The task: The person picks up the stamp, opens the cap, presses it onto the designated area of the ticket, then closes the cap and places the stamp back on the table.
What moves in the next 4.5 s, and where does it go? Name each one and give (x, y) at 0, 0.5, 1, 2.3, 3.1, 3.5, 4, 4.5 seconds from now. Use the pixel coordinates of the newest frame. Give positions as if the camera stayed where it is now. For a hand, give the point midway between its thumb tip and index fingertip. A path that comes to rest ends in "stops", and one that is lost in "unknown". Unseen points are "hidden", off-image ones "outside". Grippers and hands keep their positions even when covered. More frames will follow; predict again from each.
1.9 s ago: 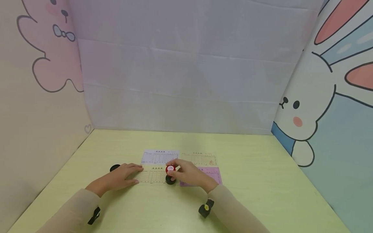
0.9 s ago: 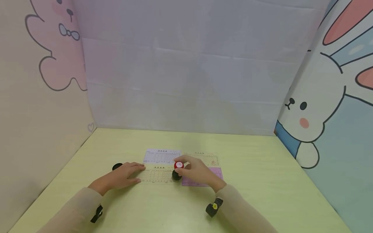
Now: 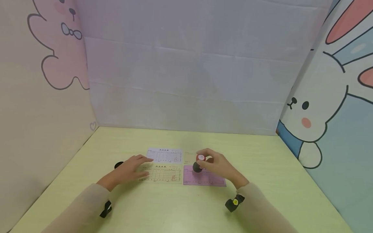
red-handled stamp with black base: (199, 163) (209, 166) (217, 168) (219, 174) stops
left hand: (150, 167) (169, 168) (184, 173) (188, 177) stops
right hand: (196, 159) (207, 162) (214, 163) (217, 170) stops

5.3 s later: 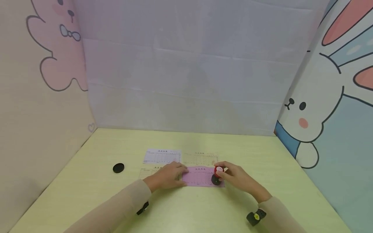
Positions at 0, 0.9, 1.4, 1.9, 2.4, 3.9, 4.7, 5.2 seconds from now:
red-handled stamp with black base: (217, 175) (220, 170) (221, 168) (219, 165) (215, 165) (211, 165) stops
round black stamp cap: (118, 168) (118, 168) (118, 168) (118, 168) hidden (119, 168) (134, 163) (142, 161)
left hand: (186, 178) (187, 178) (186, 176) (176, 166) (148, 157) (121, 169) (136, 165) (145, 163)
right hand: (214, 169) (217, 165) (218, 162) (218, 160) (216, 161) (214, 162) stops

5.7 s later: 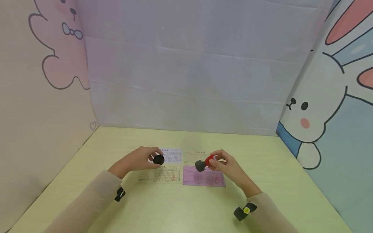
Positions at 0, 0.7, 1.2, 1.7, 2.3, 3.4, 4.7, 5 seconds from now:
red-handled stamp with black base: (205, 163) (201, 164) (197, 165) (193, 166) (194, 166) (201, 166) (197, 165) (197, 165)
round black stamp cap: (159, 160) (172, 163) (178, 164) (182, 165) (188, 173) (189, 173) (187, 165) (187, 164)
left hand: (160, 162) (174, 165) (180, 166) (184, 169) (184, 168) (189, 176) (189, 167) (189, 165)
right hand: (209, 159) (205, 159) (203, 162) (200, 165) (200, 166) (207, 166) (202, 165) (202, 163)

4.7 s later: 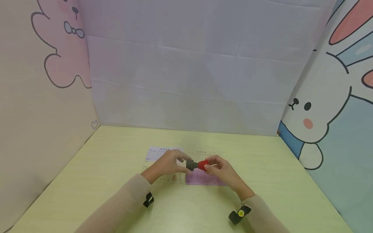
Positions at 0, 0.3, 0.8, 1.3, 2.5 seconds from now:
red-handled stamp with black base: (199, 165) (198, 165) (198, 163) (202, 160) (237, 168)
round black stamp cap: (189, 165) (188, 164) (189, 162) (193, 160) (235, 175)
left hand: (191, 167) (190, 165) (191, 162) (191, 160) (171, 155)
right hand: (204, 165) (203, 163) (203, 161) (209, 159) (235, 161)

